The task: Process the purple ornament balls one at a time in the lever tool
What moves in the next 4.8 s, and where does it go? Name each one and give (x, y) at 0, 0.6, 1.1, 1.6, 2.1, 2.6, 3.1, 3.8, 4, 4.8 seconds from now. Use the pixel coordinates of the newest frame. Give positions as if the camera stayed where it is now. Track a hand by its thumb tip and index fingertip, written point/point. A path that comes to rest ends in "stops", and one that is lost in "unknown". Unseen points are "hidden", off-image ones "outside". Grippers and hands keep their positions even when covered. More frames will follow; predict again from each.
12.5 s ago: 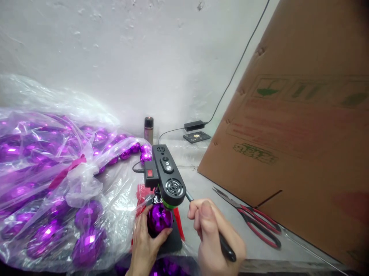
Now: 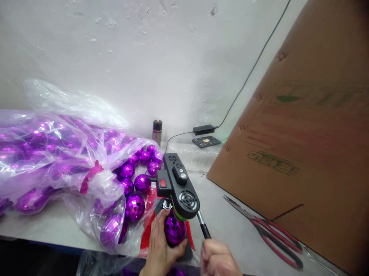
drill press lever with black grip: hidden (227, 238) (225, 239) (228, 236) (229, 237) (227, 239) (220, 242) stops
purple ornament ball: (134, 208) (134, 208) (134, 208) (143, 201) (165, 222) (173, 229) stops

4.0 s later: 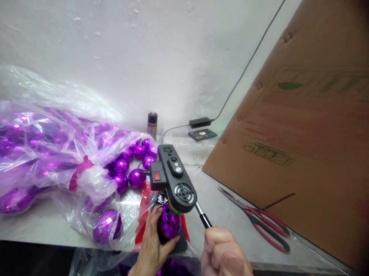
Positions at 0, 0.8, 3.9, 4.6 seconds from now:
drill press lever with black grip: (213, 238) (212, 240) (223, 232) (223, 237)
purple ornament ball: (137, 179) (137, 179) (148, 227) (162, 221)
left hand: (169, 233)/(159, 210) (166, 231)/(160, 210) (140, 225)/(131, 205) (163, 225)/(150, 205)
right hand: (222, 244)/(210, 272) (232, 244)/(212, 271) (216, 213)/(223, 259) (219, 223)/(220, 263)

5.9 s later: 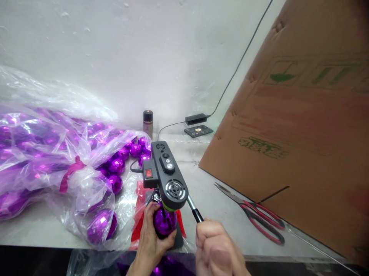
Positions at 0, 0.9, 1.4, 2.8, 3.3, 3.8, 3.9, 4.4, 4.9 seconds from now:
drill press lever with black grip: hidden (204, 233) (204, 234) (209, 232) (206, 230) (207, 232) (206, 232) (210, 230) (212, 226)
purple ornament ball: (164, 221) (165, 221) (165, 221) outside hidden hidden hidden hidden hidden
purple ornament ball: (115, 185) (115, 185) (115, 185) (115, 185) (115, 185) (115, 185) (113, 182) (117, 205) (154, 221)
left hand: (168, 227)/(157, 206) (168, 227)/(157, 206) (169, 226)/(156, 205) outside/(150, 272) unknown

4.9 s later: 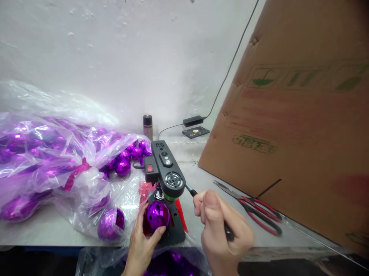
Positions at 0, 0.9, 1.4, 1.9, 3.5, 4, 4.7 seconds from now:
drill press lever with black grip: (206, 209) (207, 210) (201, 215) (203, 219) (204, 215) stops
purple ornament ball: (157, 217) (167, 216) (167, 216) (167, 217) (166, 268) hidden hidden
purple ornament ball: (123, 167) (123, 167) (123, 167) (123, 167) (123, 167) (121, 165) (118, 201)
left hand: (158, 221)/(146, 203) (168, 228)/(161, 202) (169, 230)/(162, 203) (169, 227)/(163, 202) outside/(164, 247) (124, 168)/(124, 161) (118, 195)/(112, 186)
right hand: (203, 193)/(207, 229) (204, 196)/(206, 232) (211, 215)/(198, 243) (212, 221)/(196, 244) (207, 204)/(199, 234) unknown

